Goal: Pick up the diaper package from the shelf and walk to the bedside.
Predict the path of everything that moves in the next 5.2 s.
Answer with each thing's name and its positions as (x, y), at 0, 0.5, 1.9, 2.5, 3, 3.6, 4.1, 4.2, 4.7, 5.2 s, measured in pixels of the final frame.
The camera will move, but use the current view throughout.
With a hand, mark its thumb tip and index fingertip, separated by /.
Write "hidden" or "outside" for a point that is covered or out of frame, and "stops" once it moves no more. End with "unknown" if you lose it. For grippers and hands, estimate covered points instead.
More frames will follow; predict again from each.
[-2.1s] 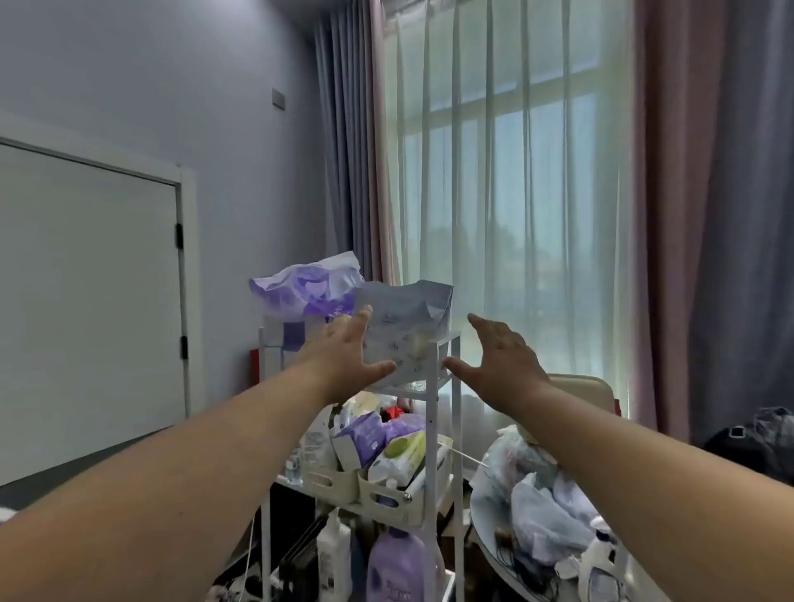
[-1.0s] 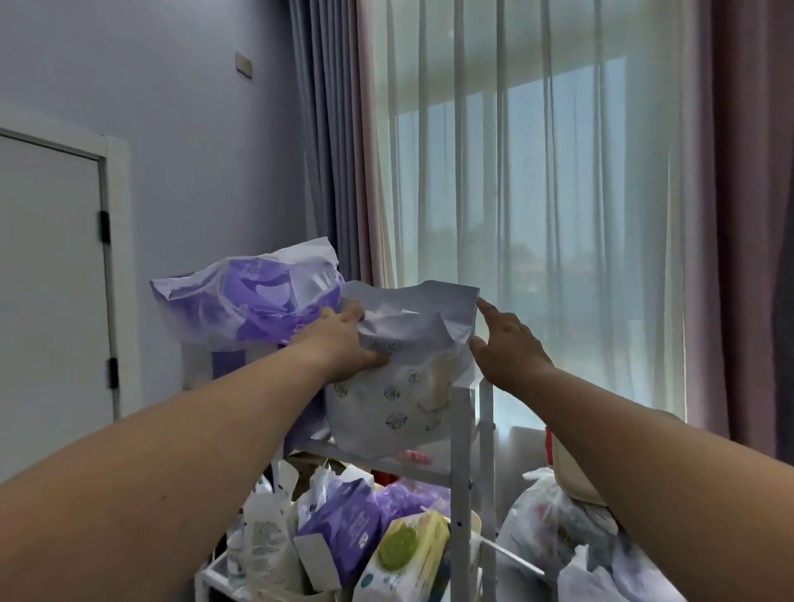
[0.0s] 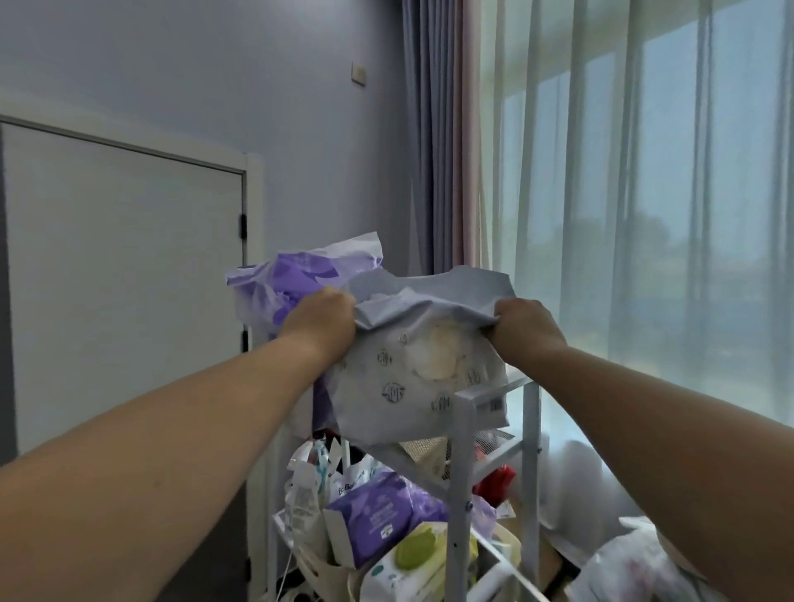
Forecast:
gray-white diaper package: (419, 356) (323, 347) outside hidden hidden hidden hidden hidden hidden hidden
left hand: (339, 310)/(343, 315) (211, 293)/(219, 298) unknown
right hand: (490, 321)/(497, 326) (402, 299)/(410, 315) outside unknown

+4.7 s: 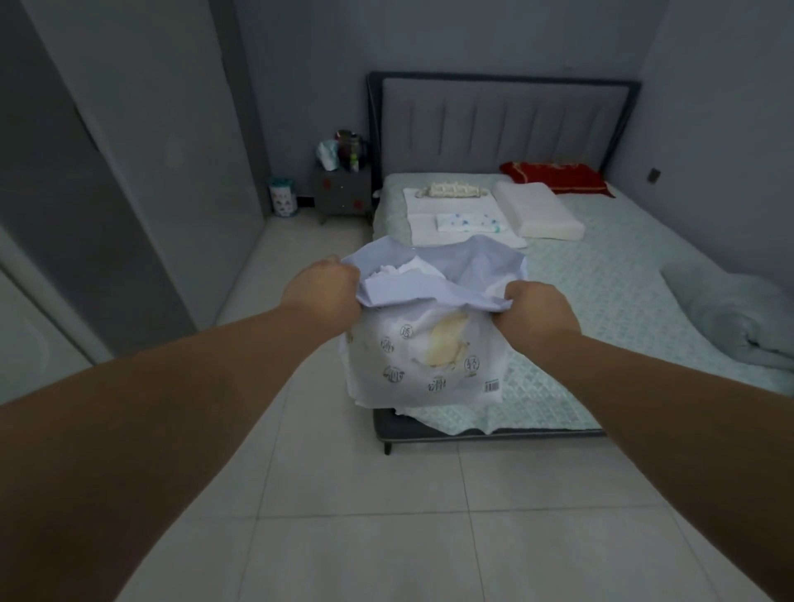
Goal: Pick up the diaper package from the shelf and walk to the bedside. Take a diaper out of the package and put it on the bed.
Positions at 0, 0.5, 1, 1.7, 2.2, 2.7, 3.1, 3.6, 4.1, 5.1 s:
gray-white diaper package: (429, 323) (388, 239) (404, 199) (413, 180) (437, 183) (463, 210) (460, 236) (454, 237) (455, 242) (448, 223)
left hand: (346, 293)/(345, 290) (330, 220)/(329, 218) (360, 189)/(357, 187) (385, 170)/(387, 170) (412, 175)/(414, 175) (440, 204)/(438, 203) (442, 226)/(439, 228) (445, 222)/(451, 224) (442, 226)/(456, 223) (446, 195)/(455, 198)
right hand: (504, 310)/(516, 317) (444, 234)/(450, 235) (443, 196)/(448, 196) (445, 188)/(449, 192) (454, 200)/(470, 193) (470, 226)/(491, 223) (464, 247)/(475, 250) (457, 233)/(461, 240) (456, 240)/(457, 246) (472, 188)/(466, 182)

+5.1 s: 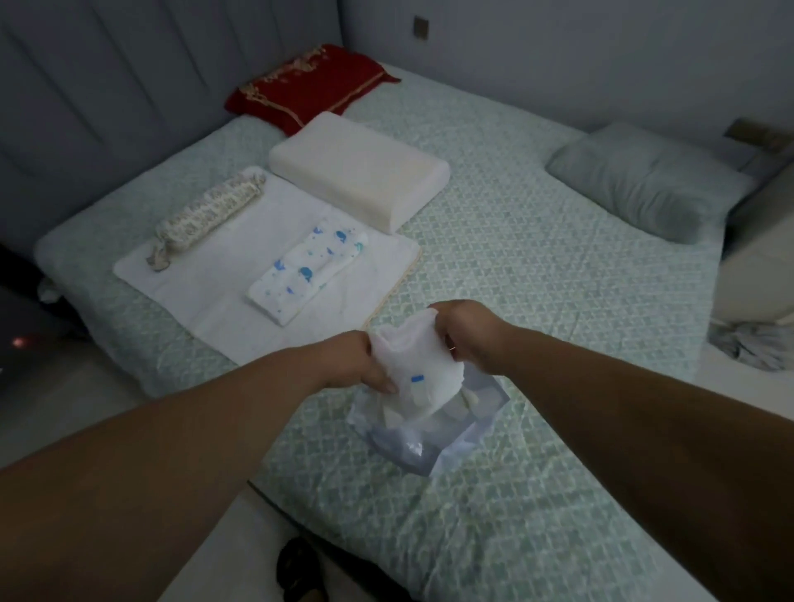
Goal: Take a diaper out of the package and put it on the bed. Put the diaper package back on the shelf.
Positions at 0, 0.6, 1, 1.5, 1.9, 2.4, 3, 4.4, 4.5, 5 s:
gray-white diaper package: (431, 426) (431, 426) (431, 426) (431, 426) (431, 426) (431, 426) (431, 426) (432, 401) (438, 402) (531, 402)
white diaper: (417, 365) (241, 355) (186, 352) (214, 338) (243, 351) (261, 358) stops
left hand: (392, 395)/(397, 367) (218, 321)/(217, 327) (170, 367)/(165, 343) (202, 354)/(181, 302) (234, 367)/(222, 323) (252, 382)/(254, 355) (260, 352)/(264, 321) (403, 350)/(410, 346) (408, 345)/(416, 342) (538, 278)/(528, 273)
right hand: (446, 337)/(423, 336) (252, 353)/(281, 353) (216, 337)/(240, 336) (247, 336)/(253, 310) (269, 353)/(267, 340) (275, 372)/(281, 352) (283, 351)/(301, 323) (522, 421)/(514, 411) (535, 429)/(527, 425) outside/(778, 509)

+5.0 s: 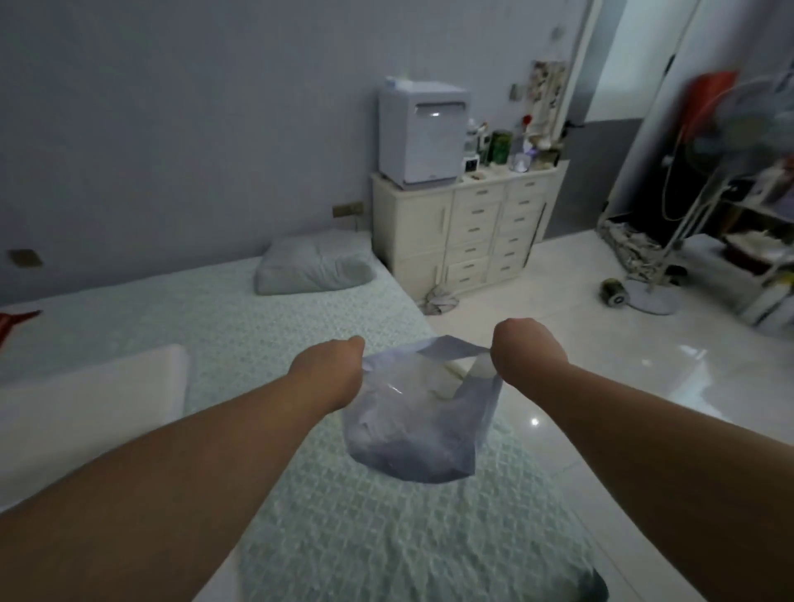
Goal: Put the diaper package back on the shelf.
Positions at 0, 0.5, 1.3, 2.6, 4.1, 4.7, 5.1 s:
gray-white diaper package: (418, 410) (592, 352) outside outside outside outside outside
left hand: (358, 357)/(352, 359) (550, 242)/(554, 248) outside outside outside outside outside
right hand: (513, 357)/(505, 357) outside outside outside outside outside outside

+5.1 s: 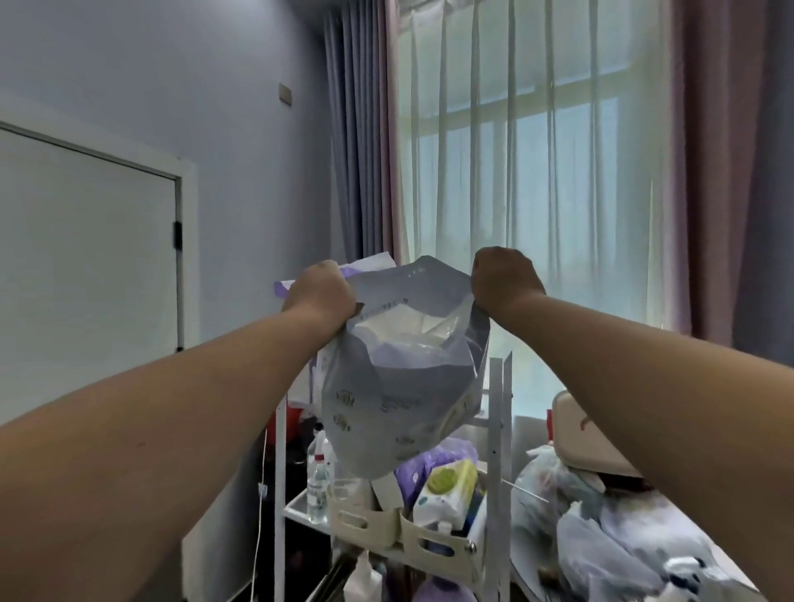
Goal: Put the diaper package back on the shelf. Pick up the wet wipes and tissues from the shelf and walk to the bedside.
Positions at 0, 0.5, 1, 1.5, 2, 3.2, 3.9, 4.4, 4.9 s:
gray-white diaper package: (404, 366) (422, 338) (429, 358) (430, 357) (436, 352) (445, 342) stops
purple tissue pack: (407, 482) (407, 482) (407, 482) (407, 482) (407, 482) (407, 482) (407, 482) (409, 466) (405, 471)
left hand: (338, 290)/(339, 286) (374, 275)/(373, 274) (417, 290)/(413, 299) (435, 279)/(426, 290) (440, 330)/(424, 279) (413, 415)/(408, 373) (398, 472)/(384, 426) (422, 467)/(403, 426) (415, 467)/(390, 444)
right hand: (494, 276)/(484, 284) (492, 261)/(484, 268) (491, 291)/(484, 294) (486, 297)/(485, 305) (500, 298)/(491, 299) (440, 376)/(437, 359) (429, 466)/(438, 448) (434, 472)/(458, 464) (430, 476)/(469, 482)

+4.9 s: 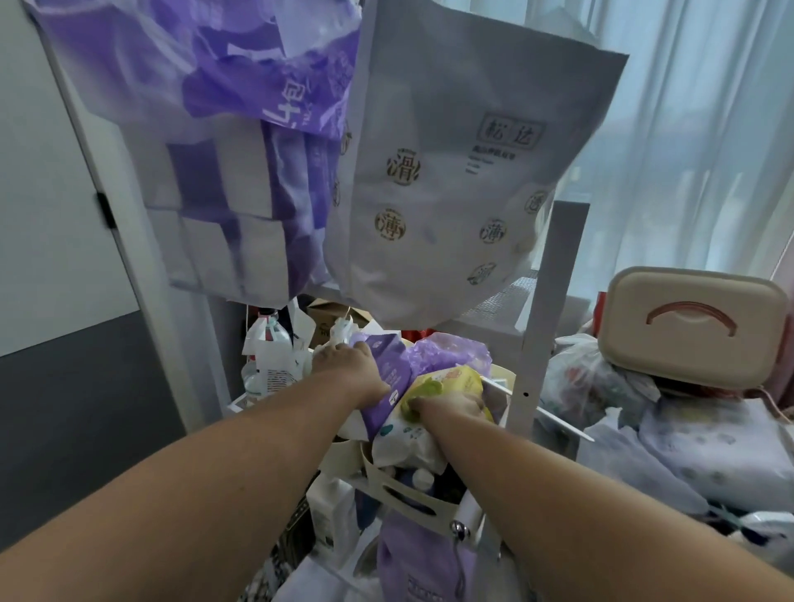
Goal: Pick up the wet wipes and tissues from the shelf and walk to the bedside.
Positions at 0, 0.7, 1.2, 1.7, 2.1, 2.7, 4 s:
purple tissue pack: (381, 382) (375, 378) (346, 383) (258, 442) (158, 543) outside hidden
yellow and white wet wipes pack: (428, 416) (432, 404) (415, 403) (405, 450) (360, 457) outside hidden
left hand: (390, 386)/(357, 347) (379, 389)/(346, 349) (342, 390)/(310, 358) (227, 470)/(180, 410) outside/(1, 555) unknown
right hand: (414, 398)/(474, 406) (411, 393)/(487, 376) (401, 391)/(446, 354) (360, 496)/(405, 387) outside/(354, 427) outside unknown

